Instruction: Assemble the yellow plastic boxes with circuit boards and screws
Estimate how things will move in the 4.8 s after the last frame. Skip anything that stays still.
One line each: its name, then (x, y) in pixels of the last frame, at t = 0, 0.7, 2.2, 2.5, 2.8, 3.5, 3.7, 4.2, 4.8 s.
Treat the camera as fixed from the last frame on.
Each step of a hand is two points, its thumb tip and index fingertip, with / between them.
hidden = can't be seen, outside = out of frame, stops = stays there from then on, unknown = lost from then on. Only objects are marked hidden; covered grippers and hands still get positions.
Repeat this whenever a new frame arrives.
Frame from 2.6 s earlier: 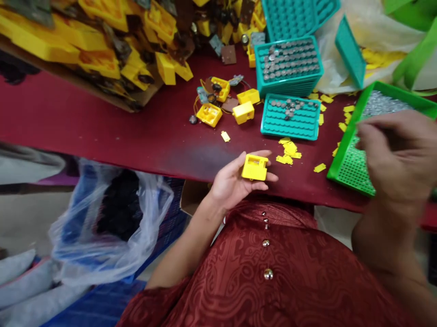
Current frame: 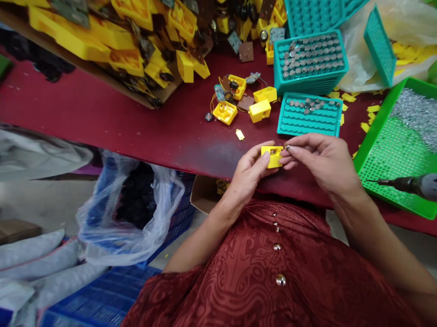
yellow plastic box: (272, 156) (275, 162) (277, 155) (284, 163) (289, 163) (295, 165) (291, 169) (284, 159) (288, 161)
small yellow battery cover: (337, 171) (337, 171) (337, 171) hidden hidden hidden hidden (337, 172) (316, 166)
silver button batteries: (286, 147) (274, 157) (280, 156) (282, 157) (284, 158) (289, 161) (288, 165) (281, 155) (285, 157)
left hand: (274, 151)/(274, 145) (275, 154)/(280, 148) (285, 161)/(280, 144) (287, 170)/(287, 152) (293, 169)/(292, 152) (302, 168)/(297, 156) (307, 176)/(297, 159) (296, 164)/(287, 148) (299, 166)/(291, 151)
right hand: (281, 149)/(284, 146) (286, 144)/(297, 151) (284, 156)/(285, 160) (282, 162)/(296, 152) (282, 167)/(301, 152) (311, 160)/(309, 163) (301, 162)/(299, 166) (343, 168)/(338, 174) (332, 170)/(331, 176)

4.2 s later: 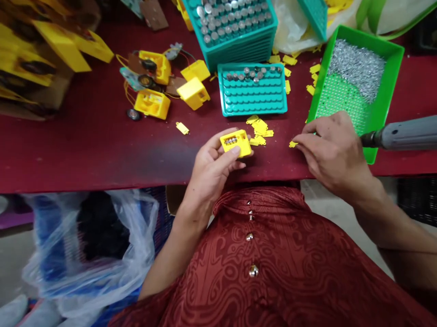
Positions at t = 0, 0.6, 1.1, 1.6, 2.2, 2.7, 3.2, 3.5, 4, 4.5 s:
yellow plastic box: (236, 144) (240, 145) (241, 145) (241, 147) (241, 150) (254, 152) (267, 147) stops
grey electric screwdriver: (406, 134) (406, 134) (406, 134) (406, 134) (406, 134) (406, 134) outside outside outside outside
small yellow battery cover: (293, 144) (270, 143) (245, 143) (243, 147) hidden hidden hidden hidden hidden hidden
left hand: (247, 146)/(238, 130) (250, 148)/(242, 133) (249, 147)/(239, 131) (250, 148)/(244, 136) (247, 152)/(239, 140) (271, 162)/(253, 144) (282, 154)/(263, 136) (279, 151)/(261, 135) (282, 147)/(262, 133) (281, 148)/(263, 133)
right hand: (297, 138)/(295, 145) (290, 142)/(291, 148) (250, 136)/(250, 140) (246, 143)/(248, 145) (239, 148)/(241, 142) (251, 158)/(257, 147) outside outside outside outside

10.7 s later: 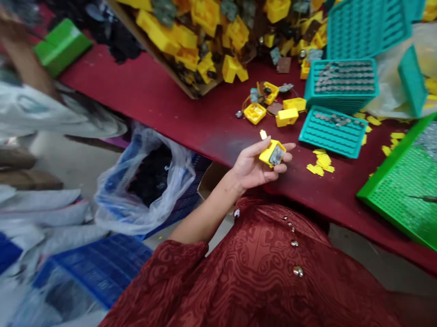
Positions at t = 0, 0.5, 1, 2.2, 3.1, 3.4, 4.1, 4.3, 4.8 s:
yellow plastic box: (272, 153) (229, 184) hidden hidden hidden hidden hidden hidden hidden
yellow box with wired circuit board: (287, 117) (287, 117) (287, 117) (252, 160) (267, 153) (272, 159) (274, 157) (276, 159) (265, 152)
left hand: (281, 135)/(294, 148) (234, 184)/(230, 188) (224, 156)/(224, 163) (248, 139)/(260, 153) (268, 164)/(269, 139) (277, 165)/(276, 145) (283, 134)/(274, 151) (281, 134)/(279, 150) (261, 132)/(280, 146)

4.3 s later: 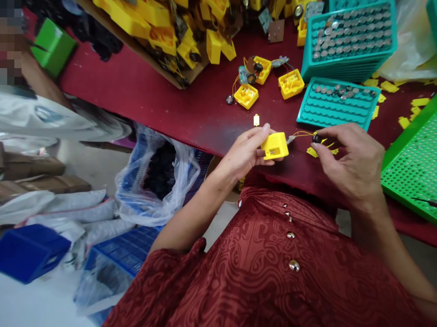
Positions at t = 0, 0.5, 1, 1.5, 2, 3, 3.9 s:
yellow box with wired circuit board: (274, 145) (260, 139) (266, 152) (271, 144) (276, 147) (282, 146) (348, 188)
left hand: (276, 116)/(276, 135) (254, 116)/(276, 131) (261, 140)/(278, 150) (277, 137)/(276, 133) (285, 155)/(279, 134) (282, 152)/(285, 135) (349, 210)/(370, 172)
right hand: (313, 144)/(312, 139) (313, 137)/(314, 130) (303, 137)/(306, 119) (312, 140)/(313, 127) (317, 157)/(316, 151) (319, 160)/(320, 154) (366, 184)/(336, 178)

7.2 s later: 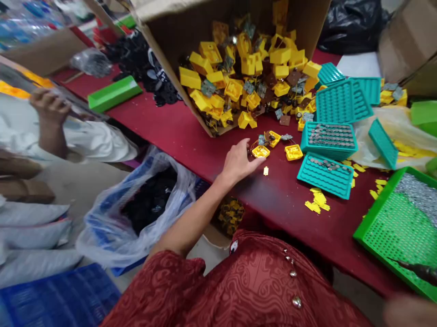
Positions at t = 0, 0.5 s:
yellow box with wired circuit board: (260, 152) (252, 170)
left hand: (260, 158)/(250, 140) (251, 172)/(251, 161)

